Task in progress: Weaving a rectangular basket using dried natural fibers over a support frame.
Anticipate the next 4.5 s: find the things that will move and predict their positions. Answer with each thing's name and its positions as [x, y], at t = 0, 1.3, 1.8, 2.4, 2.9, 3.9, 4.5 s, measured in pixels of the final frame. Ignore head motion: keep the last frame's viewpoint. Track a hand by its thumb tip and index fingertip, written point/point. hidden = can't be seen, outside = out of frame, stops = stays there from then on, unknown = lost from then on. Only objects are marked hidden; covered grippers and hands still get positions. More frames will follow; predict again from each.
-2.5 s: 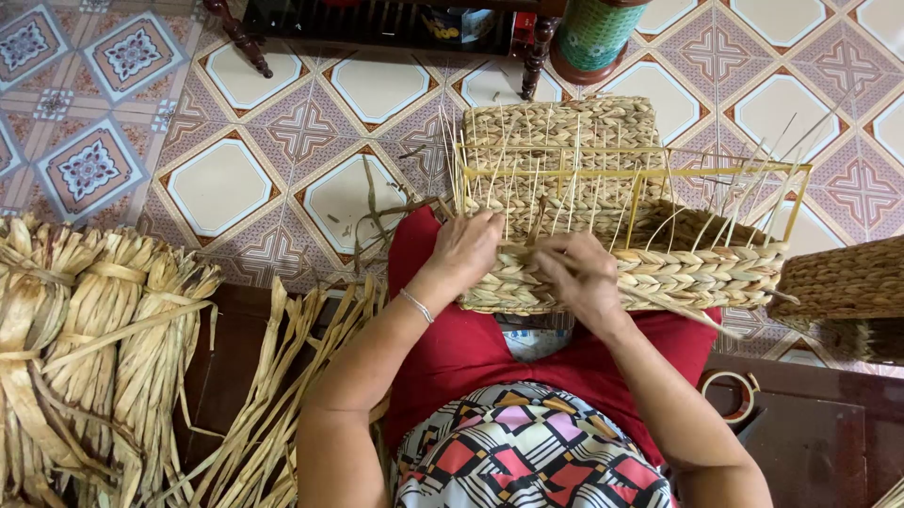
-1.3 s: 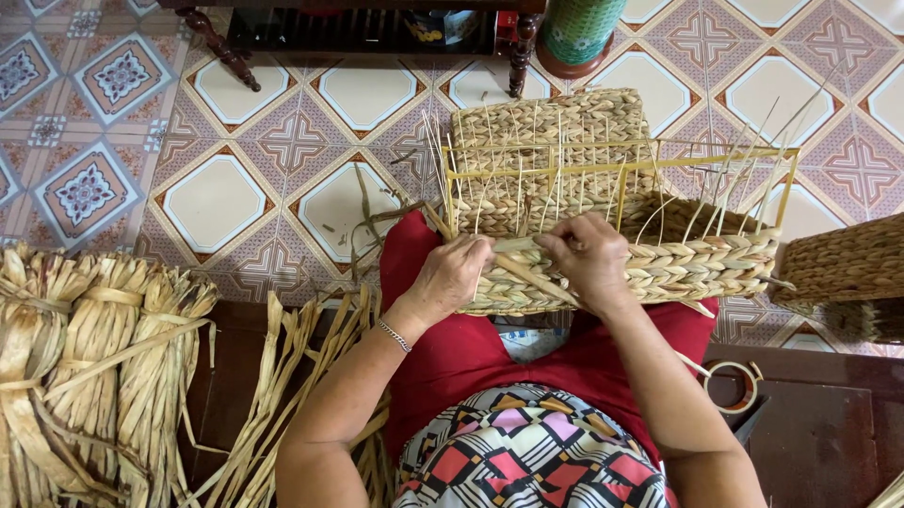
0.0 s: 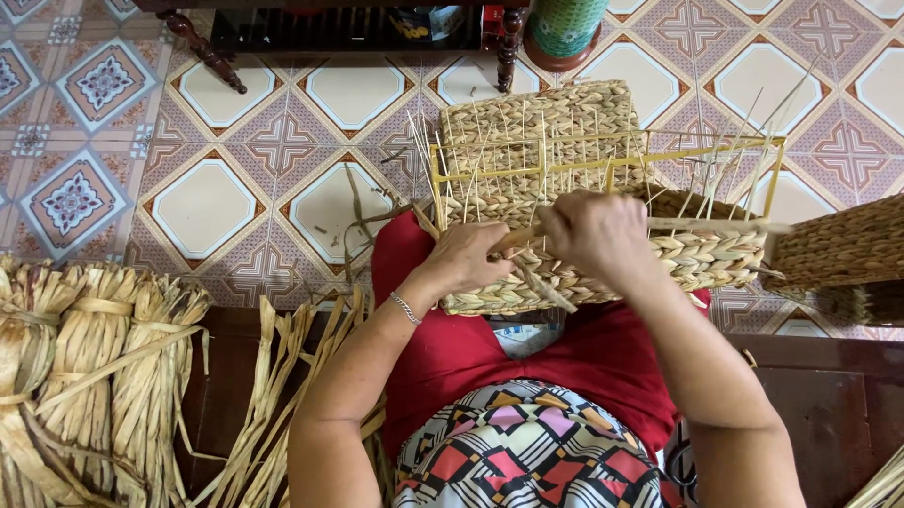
dried fiber strand: [650, 224] [630, 276] [634, 280] [655, 317] [663, 312] [650, 329] [643, 330]
left hand: [502, 263]/[497, 256] [495, 229]/[492, 223] [516, 251]/[517, 237] [531, 239]/[521, 235] [529, 243]/[526, 244] [369, 271]/[368, 270] [320, 347]/[325, 333]
right hand: [545, 210]/[566, 231] [515, 274]/[514, 227] [539, 239]/[536, 225] [530, 263]/[531, 263] [546, 250]/[557, 224] [540, 244]/[561, 246] [537, 243]/[558, 246]

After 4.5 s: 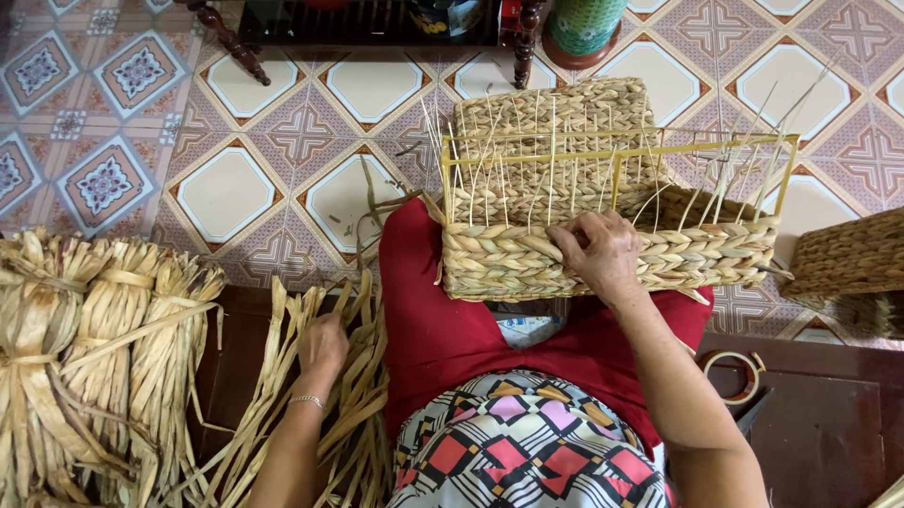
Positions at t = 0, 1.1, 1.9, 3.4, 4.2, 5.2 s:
long dried fiber strand: [328, 370] [656, 290] [659, 253] [618, 287] [597, 281] [740, 210]
left hand: [334, 331]/[339, 317] [524, 230]/[523, 207] [527, 245]/[520, 242] [552, 232]/[544, 224] [535, 214]/[548, 200] [553, 242]/[553, 248]
right hand: [551, 232]/[573, 235] [891, 181]/[875, 192] [536, 234]/[556, 232] [582, 234]/[596, 219] [588, 295]/[598, 265] [606, 216]/[612, 226]

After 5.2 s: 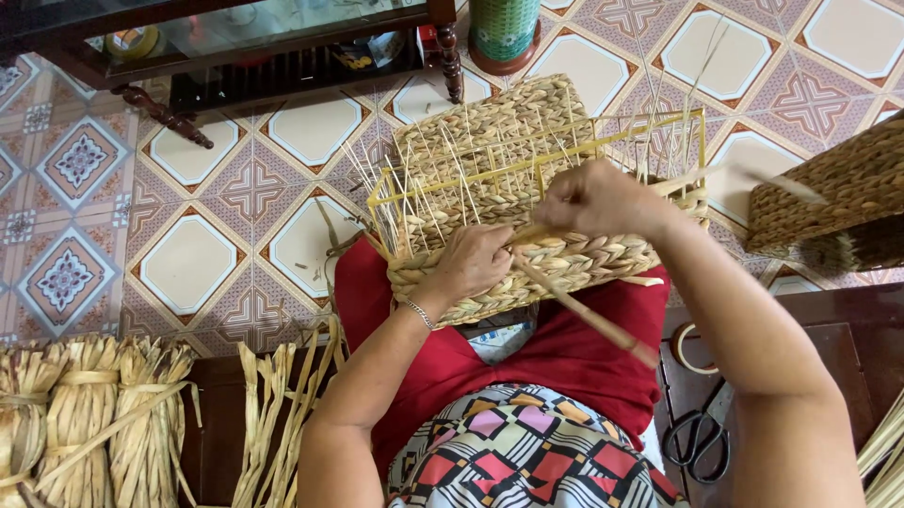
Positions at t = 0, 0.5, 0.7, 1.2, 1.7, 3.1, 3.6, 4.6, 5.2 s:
partly woven basket on yellow frame: [540, 220] [540, 217] [536, 217] [536, 218] [533, 222] [524, 220] [531, 216] [494, 222] [493, 222]
long dried fiber strand: [657, 189] [625, 208] [627, 237] [640, 255] [598, 294] [576, 266] [576, 266] [515, 270] [505, 265]
left hand: [501, 248]/[503, 255] [509, 243]/[498, 249] [504, 243]/[498, 237] [511, 218]/[505, 179] [509, 235]/[512, 225] [475, 231]/[464, 203] [378, 244]/[385, 241] [479, 235]/[476, 216] [403, 253]/[396, 239]
right hand: [536, 218]/[547, 226] [520, 240]/[544, 224] [523, 229]/[544, 219] [544, 261]/[547, 240] [528, 246]/[529, 213] [638, 214]/[665, 206] [661, 205]/[689, 182] [511, 239]/[527, 235] [509, 244]/[523, 242]

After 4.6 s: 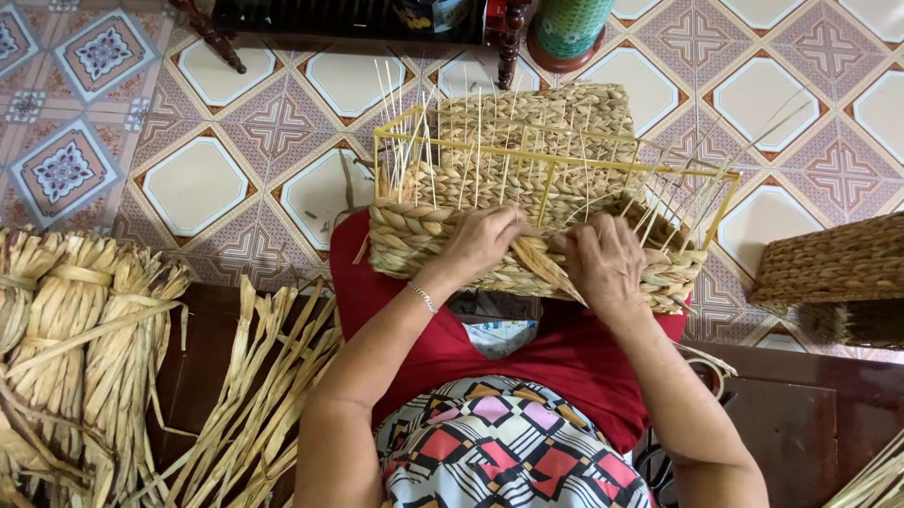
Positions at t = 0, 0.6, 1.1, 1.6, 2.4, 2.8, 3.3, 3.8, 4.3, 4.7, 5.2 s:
long dried fiber strand: hidden hidden [308, 366] [344, 342] [611, 307] [672, 287] [664, 294] [672, 311] [624, 134] [588, 342] [592, 343]
left hand: [528, 229]/[529, 211] [450, 228]/[446, 213] [340, 324]/[320, 316] [387, 295]/[390, 289] [530, 224]/[528, 215] [520, 245]/[518, 245] [529, 222]/[528, 214] [525, 234]/[547, 227] [541, 219]/[533, 201] [540, 235]/[534, 246] [553, 222]/[538, 226]
right hand: [557, 241]/[576, 240] [555, 245]/[569, 246] [559, 243]/[574, 246] [559, 246]/[569, 242] [876, 176]/[865, 178] [548, 237]/[562, 234] [549, 245]/[567, 236] [582, 268]/[588, 260] [566, 227]/[566, 216] [558, 216]/[545, 201] [600, 218]/[607, 197]

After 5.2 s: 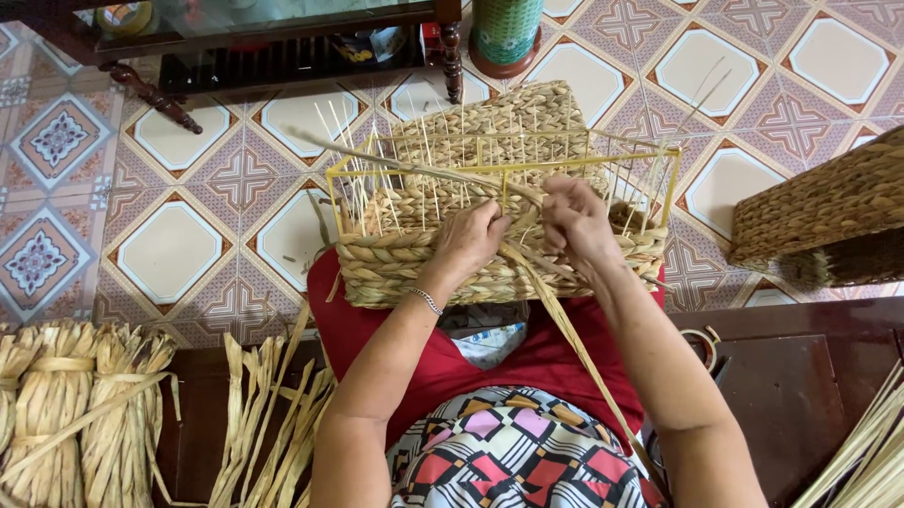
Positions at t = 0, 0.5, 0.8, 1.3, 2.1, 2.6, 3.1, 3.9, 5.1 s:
long dried fiber strand: [568, 332] [567, 323] [566, 332] [566, 335] [656, 292] [668, 244] [666, 249] [647, 275] [649, 279]
left hand: [509, 219]/[496, 225] [503, 216]/[494, 212] [502, 217]/[493, 214] [504, 213]/[488, 198] [496, 238]/[522, 223] [528, 245]/[526, 226] [516, 251]/[509, 244] [516, 232]/[524, 233] [534, 234]/[528, 238]
right hand: [552, 207]/[554, 186] [561, 233]/[551, 239] [530, 241]/[534, 242] [671, 265]/[658, 269] [562, 266]/[567, 256] [569, 239]/[569, 235] [535, 240]/[566, 237] [583, 265]/[587, 248] [565, 250]/[583, 240]

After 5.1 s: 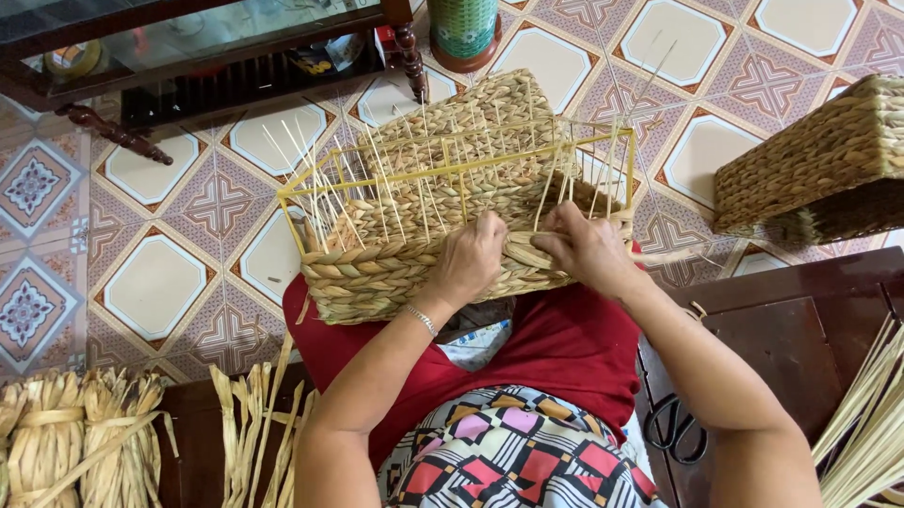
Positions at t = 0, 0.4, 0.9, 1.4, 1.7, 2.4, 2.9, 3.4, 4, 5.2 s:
partly woven basket on yellow frame: [463, 224] [461, 227] [461, 228] [458, 224] [458, 224] [456, 225] [453, 228] [454, 227] [448, 226] [443, 230]
long dried fiber strand: [621, 258] [614, 243] [688, 219] [602, 287] [604, 302] [658, 228] [651, 217] [629, 247] [653, 251] [598, 250]
left hand: [503, 227]/[497, 232] [498, 221]/[510, 204] [533, 262]/[519, 245] [529, 238]/[525, 239] [524, 223]/[518, 224] [533, 239]/[554, 222] [546, 228]/[548, 223] [541, 220]/[536, 216] [547, 221]/[553, 223] [547, 229]/[547, 234]
right hand: [535, 240]/[553, 226] [550, 258]/[559, 243] [542, 242]/[548, 228] [543, 227]/[560, 223] [546, 231]/[566, 228] [606, 231]/[613, 222] [597, 214]/[602, 212] [571, 237]/[590, 225] [591, 250]/[594, 235] [582, 230]/[617, 231]

